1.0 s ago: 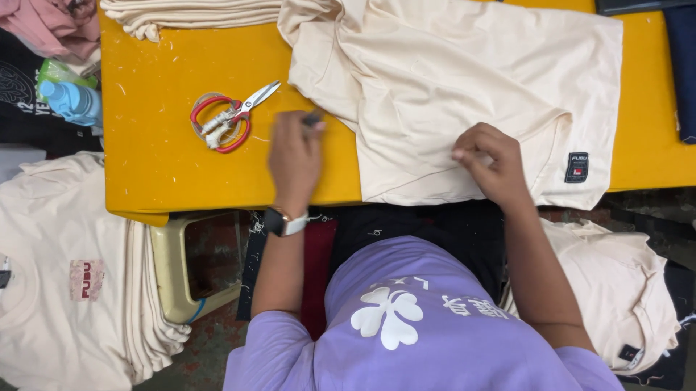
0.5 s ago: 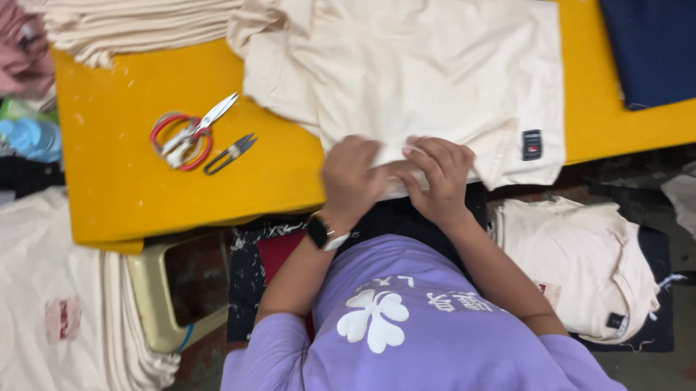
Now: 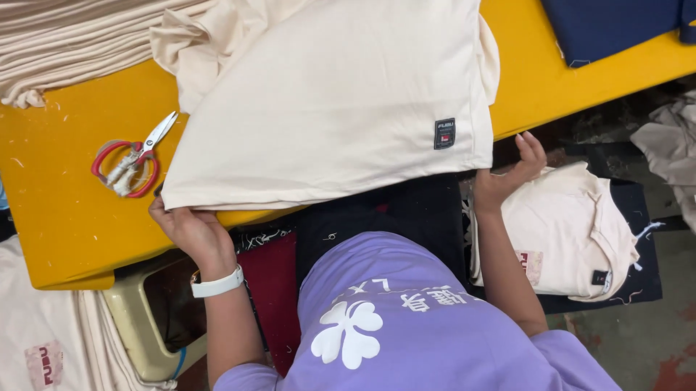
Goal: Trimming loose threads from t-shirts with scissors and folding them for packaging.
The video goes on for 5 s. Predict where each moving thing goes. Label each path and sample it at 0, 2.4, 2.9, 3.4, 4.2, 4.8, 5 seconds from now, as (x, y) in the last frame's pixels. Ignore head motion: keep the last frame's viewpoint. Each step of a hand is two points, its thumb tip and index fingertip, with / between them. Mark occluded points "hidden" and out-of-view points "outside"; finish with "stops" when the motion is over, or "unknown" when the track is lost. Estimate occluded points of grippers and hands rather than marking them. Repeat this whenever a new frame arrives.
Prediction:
cream FUBU t-shirt: (337, 103) (335, 89) (336, 108) (356, 101) (333, 84) (316, 71) (323, 75)
red-handled scissors: (138, 159) (138, 159) (138, 159) (138, 159) (138, 159) (139, 138) (247, 143)
left hand: (172, 198)/(167, 196) (192, 174)/(194, 124) (206, 208)/(233, 169) (217, 168)/(181, 151) (78, 63)/(81, 74) (151, 154)/(129, 144) (262, 149)/(244, 126)

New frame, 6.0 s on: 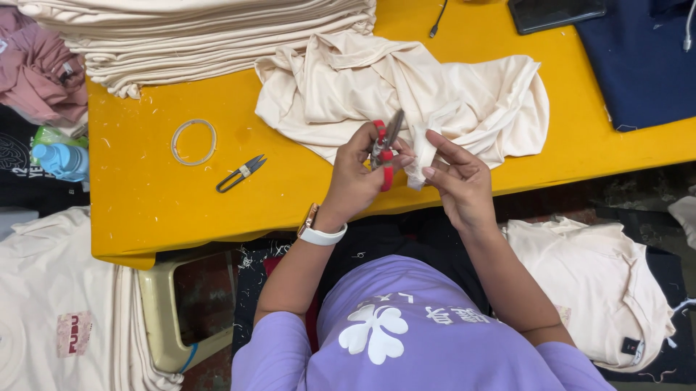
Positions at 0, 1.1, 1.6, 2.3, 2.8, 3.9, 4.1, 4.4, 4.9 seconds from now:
red-handled scissors: (385, 150) (401, 149) (405, 163) (390, 149) (398, 146) (392, 145) (404, 147) (374, 151) (372, 158)
left hand: (417, 163)/(403, 146) (402, 170)/(395, 150) (398, 177)/(392, 157) (401, 169)/(394, 150) (398, 171)/(399, 147) (405, 164)/(398, 144) (405, 168)/(401, 147) (395, 165)/(384, 149) (388, 174)/(376, 158)

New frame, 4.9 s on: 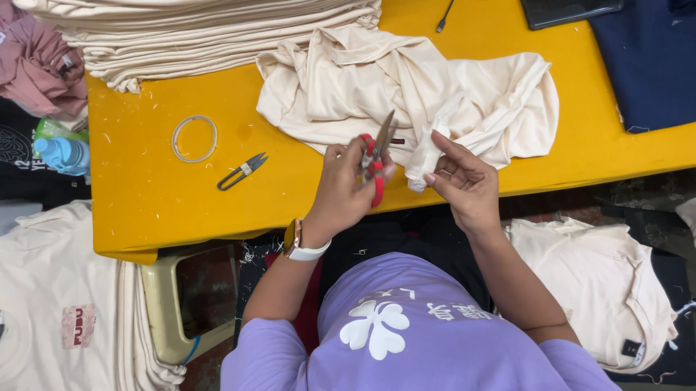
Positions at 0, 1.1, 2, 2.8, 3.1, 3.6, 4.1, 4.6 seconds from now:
red-handled scissors: (375, 161) (381, 189) (383, 180) (407, 168) (389, 171) (399, 169) (390, 168) (369, 195)
left hand: (392, 177)/(380, 160) (379, 215)/(378, 184) (392, 199)/(388, 178) (413, 172)/(405, 160) (407, 175)/(394, 164) (403, 178)/(395, 162) (393, 176)/(384, 162) (363, 213)/(365, 186)
right hand: (424, 178)/(438, 136) (427, 176)/(454, 123) (430, 179)/(455, 129) (427, 177)/(457, 139) (422, 175)/(454, 136) (421, 180)/(451, 136) (415, 180)/(443, 135) (423, 182)/(451, 135)

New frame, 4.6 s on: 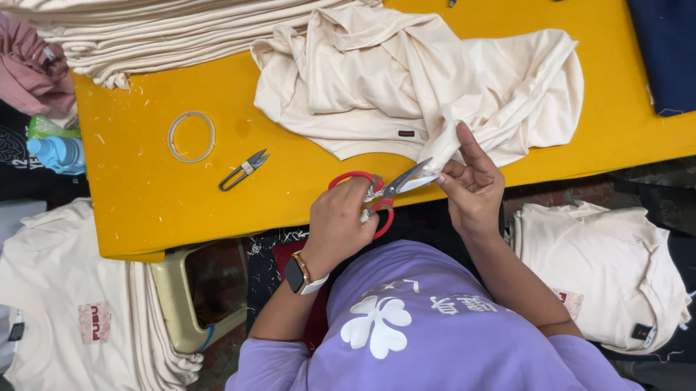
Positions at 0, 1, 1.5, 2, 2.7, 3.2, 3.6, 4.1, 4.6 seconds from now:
red-handled scissors: (378, 195) (387, 177) (376, 196) (384, 202) (407, 211) (408, 211) (415, 209) stops
left hand: (372, 214)/(373, 187) (409, 181)/(393, 173) (395, 205)/(386, 199) (403, 212)/(392, 201) (398, 237)/(399, 214) (400, 237)/(403, 215) (406, 234)/(408, 210) stops
right hand: (435, 180)/(466, 129) (429, 185)/(440, 142) (432, 181)/(456, 136) (421, 191)/(438, 160) (438, 190)/(461, 152) (446, 184)/(468, 151) (444, 187)/(467, 154) (446, 183)/(466, 150) (440, 184)/(462, 147)

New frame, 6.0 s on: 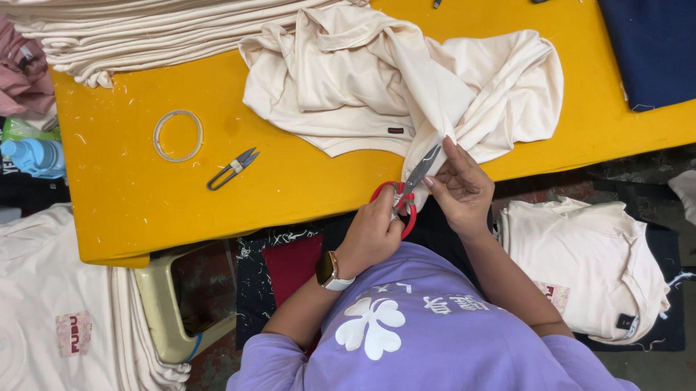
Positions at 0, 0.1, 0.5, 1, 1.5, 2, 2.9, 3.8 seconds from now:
red-handled scissors: (402, 195) (403, 196) (380, 173) (375, 194) (389, 199) (395, 199) (397, 195) (401, 199)
left hand: (394, 222)/(399, 200) (398, 222)/(402, 203) (401, 186)/(384, 173) (380, 212)/(371, 193) (384, 228)/(383, 202) (388, 227)/(389, 203) (390, 225)/(392, 195) (392, 225)/(396, 201)
right hand: (426, 179)/(451, 139) (426, 180)/(451, 141) (414, 185)/(421, 146) (406, 175)/(422, 137) (416, 179)/(434, 138) (427, 174)/(440, 144) (425, 175)/(443, 137) (434, 170)/(447, 142)

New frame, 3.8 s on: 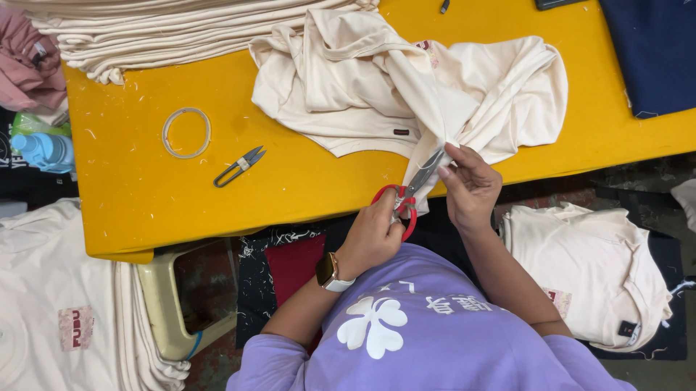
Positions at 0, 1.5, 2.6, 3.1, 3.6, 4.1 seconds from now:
red-handled scissors: (405, 200) (386, 196) (399, 194) (403, 195) stops
right hand: (438, 172)/(452, 144) (428, 172)/(447, 131) (427, 173)/(447, 135) stops

